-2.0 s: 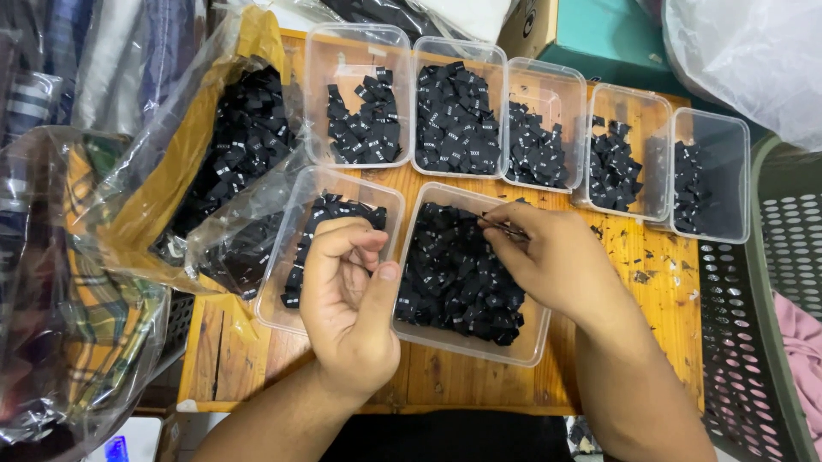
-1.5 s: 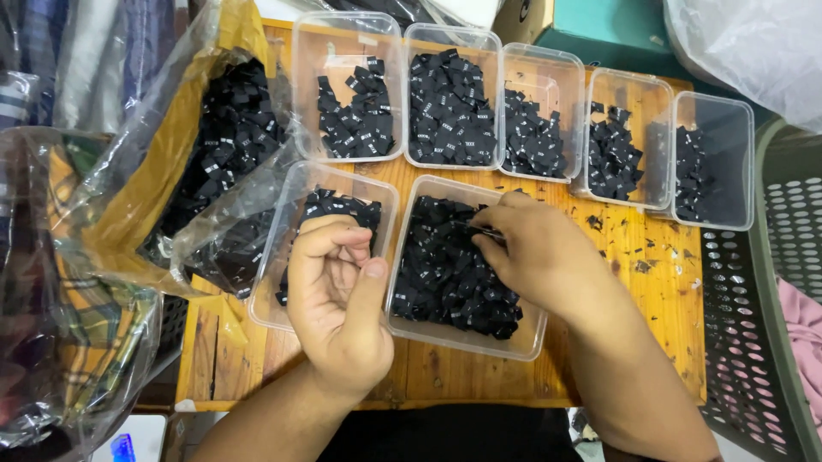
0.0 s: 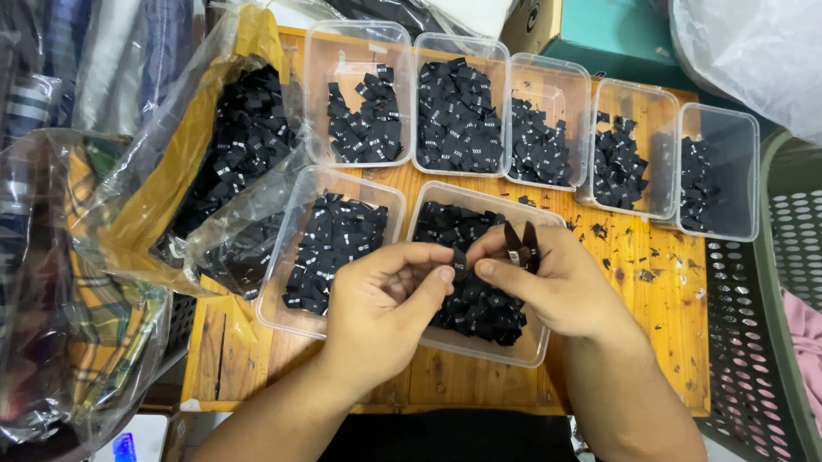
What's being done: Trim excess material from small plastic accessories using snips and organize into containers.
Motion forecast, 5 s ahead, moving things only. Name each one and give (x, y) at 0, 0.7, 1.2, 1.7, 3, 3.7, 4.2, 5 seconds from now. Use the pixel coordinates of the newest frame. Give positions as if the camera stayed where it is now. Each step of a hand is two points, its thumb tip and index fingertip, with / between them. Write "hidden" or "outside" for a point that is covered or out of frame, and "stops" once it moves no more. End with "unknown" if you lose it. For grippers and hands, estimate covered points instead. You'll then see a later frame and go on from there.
black thread snips: (521, 249) (520, 258) (530, 249) (523, 268) (470, 264) (458, 272) stops
left hand: (449, 274)/(453, 255) (459, 278)/(454, 245) (441, 267)/(450, 241) (463, 281)/(471, 266) (434, 262)/(436, 263) (437, 268)/(443, 266) stops
right hand: (479, 264)/(467, 264) (465, 273)/(465, 273) (473, 266)/(470, 256) (470, 282)/(477, 285) (484, 271)/(449, 280) (468, 285)/(465, 300) stops

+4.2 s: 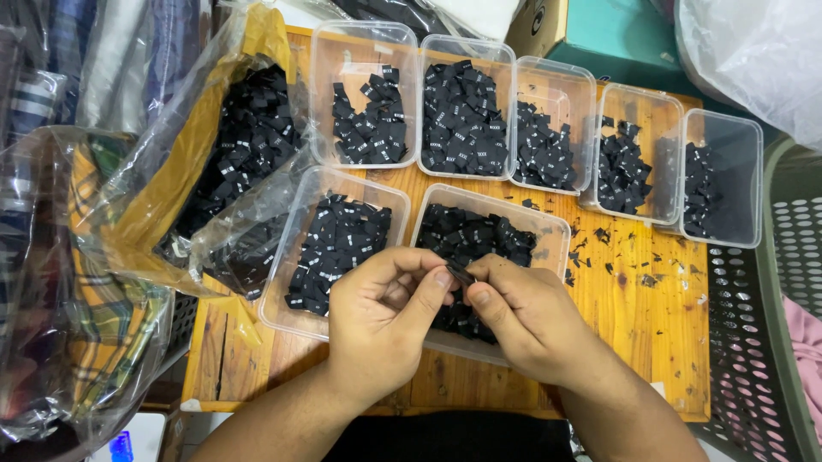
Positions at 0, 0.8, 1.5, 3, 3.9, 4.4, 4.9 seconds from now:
black thread snips: (462, 276) (462, 276) (487, 262) (516, 282) (521, 263) (519, 266) (529, 247)
small black size label: (451, 268) (452, 270) (459, 263) (476, 295) (474, 285) (471, 278) (470, 273)
left hand: (445, 274)/(447, 271) (447, 276)/(445, 276) (448, 275)/(454, 257) (472, 299)/(487, 284) (463, 285)/(460, 273) (466, 287)/(462, 278) (430, 274)/(450, 255)
right hand: (474, 289)/(469, 296) (473, 291)/(466, 300) (500, 267)/(478, 284) (483, 305)/(494, 306) (485, 288)/(487, 283) (477, 284)/(482, 284) (491, 270)/(493, 270)

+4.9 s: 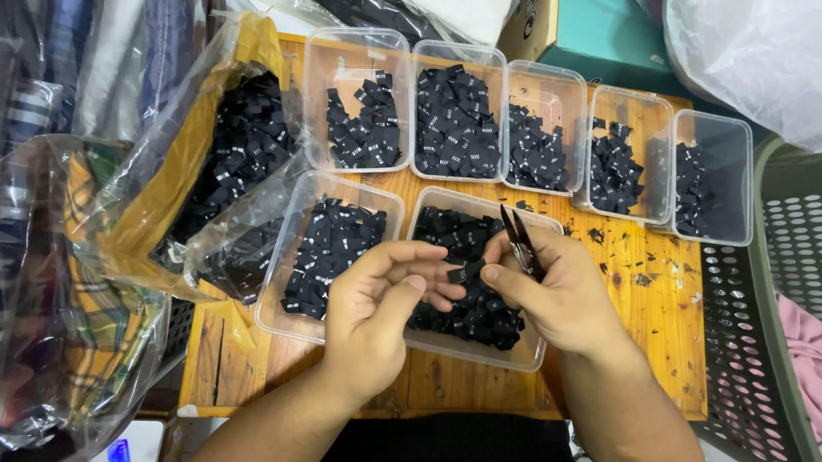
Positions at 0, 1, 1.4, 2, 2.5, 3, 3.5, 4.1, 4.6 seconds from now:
black thread snips: (521, 246) (649, 192) (660, 189) (609, 230) (458, 310) (492, 301) (547, 334) (556, 279) (572, 272)
small black size label: hidden hidden hidden hidden hidden hidden (496, 270) (490, 270) (522, 259)
left hand: (423, 275)/(443, 255) (402, 276)/(403, 257) (402, 279)/(400, 263) (394, 265)/(389, 245) (366, 263)/(354, 245) (413, 260)/(413, 243) (490, 279)/(500, 245) (485, 282)/(486, 244) (477, 280)/(482, 243)
right hand: (484, 270)/(487, 270) (617, 198)/(617, 204) (625, 198)/(631, 205) (582, 220)/(565, 216) (473, 305)/(444, 294) (476, 278)/(456, 281) (505, 271)/(519, 287) (494, 278)/(503, 266) (521, 272)/(503, 254)

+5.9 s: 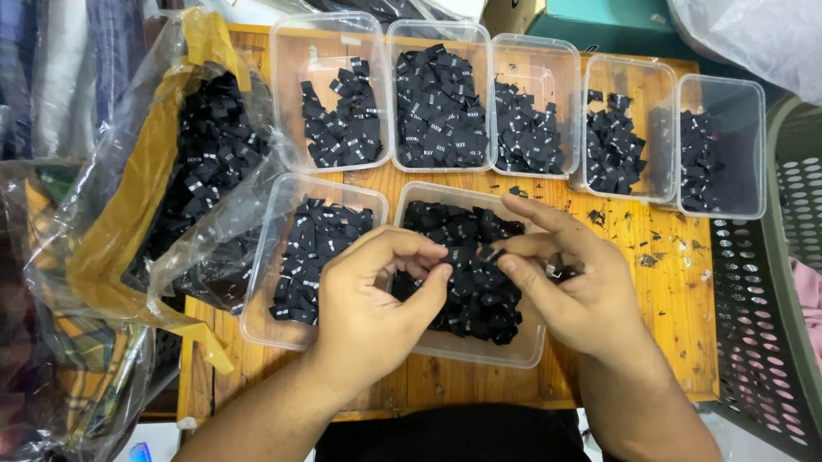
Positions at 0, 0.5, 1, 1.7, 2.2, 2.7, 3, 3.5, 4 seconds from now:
black thread snips: (560, 271) (563, 261) (555, 269) (540, 285) (540, 289) (538, 279) (623, 240) (615, 230) (614, 247)
small black size label: (492, 257) (487, 280) (481, 261) (463, 287) (470, 283) (454, 265) (442, 258) (433, 258) (444, 262)
left hand: (446, 267)/(446, 254) (439, 275)/(450, 254) (444, 263)/(446, 244) (455, 270)/(459, 257) (464, 285)/(465, 252) (452, 270)/(449, 225) (447, 267)/(438, 250) (440, 263)/(426, 257) (449, 274)/(445, 240)
right hand: (504, 260)/(508, 201) (497, 285)/(484, 230) (489, 271)/(490, 233) (476, 290)/(476, 249) (473, 292)/(474, 270) (474, 274)/(479, 260) (556, 243)/(556, 238) (582, 236)/(576, 232) (555, 245)/(549, 237)

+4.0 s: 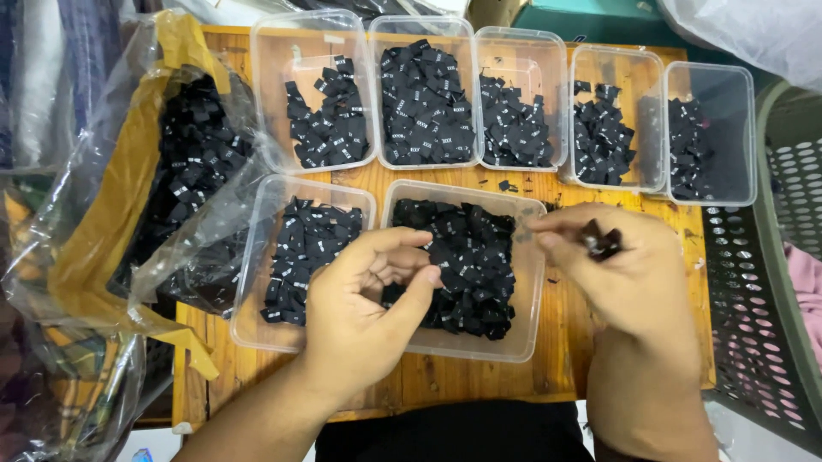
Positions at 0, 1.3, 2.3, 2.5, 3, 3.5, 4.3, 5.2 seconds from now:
black thread snips: (600, 240) (522, 262) (472, 262) (456, 266) (470, 276) (470, 276) (471, 277) (476, 246)
small black size label: (428, 261) (450, 269) (431, 260) (428, 258) (428, 262) (428, 263) (429, 265) (423, 247)
left hand: (434, 273)/(428, 239) (442, 282)/(436, 259) (424, 267)/(431, 258) (420, 264)/(427, 261) (420, 266)/(428, 262) (422, 269)/(430, 269) (422, 269)/(430, 272) (417, 270)/(426, 236)
right hand: (542, 240)/(535, 232) (469, 272)/(466, 267) (483, 270)/(457, 262) (475, 280)/(458, 268) (471, 287)/(464, 270) (469, 287)/(463, 268) (468, 289)/(462, 272) (494, 265)/(473, 252)

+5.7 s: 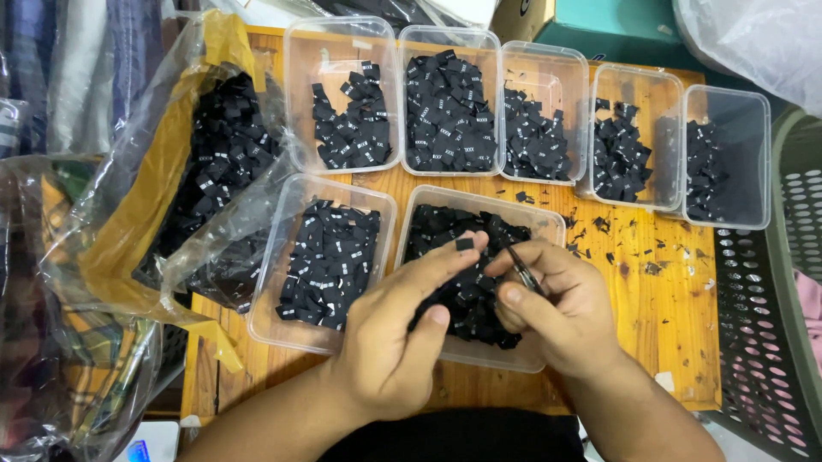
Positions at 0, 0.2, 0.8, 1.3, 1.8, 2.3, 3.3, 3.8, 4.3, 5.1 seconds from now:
black thread snips: (525, 272) (526, 273) (510, 292) (496, 264) (470, 276) (467, 278) (468, 280) (465, 282) (465, 281) (472, 272)
small black size label: (464, 244) (471, 249) (467, 295) (451, 266) (443, 267) (447, 275) (450, 276) (451, 277) (451, 278) (453, 272)
left hand: (439, 303)/(470, 252) (448, 315)/(476, 257) (471, 301)/(484, 286) (446, 274)/(431, 270) (437, 272)/(426, 239) (443, 278)/(428, 247) (442, 278)/(423, 250) stops
right hand: (503, 289)/(493, 276) (508, 293)/(492, 277) (484, 309)/(489, 304) (512, 287)/(481, 293) (490, 294)/(468, 306) (481, 297)/(465, 304) (485, 295)/(476, 314) (480, 295)/(479, 311) (479, 296)/(472, 307) (488, 291)/(477, 307)

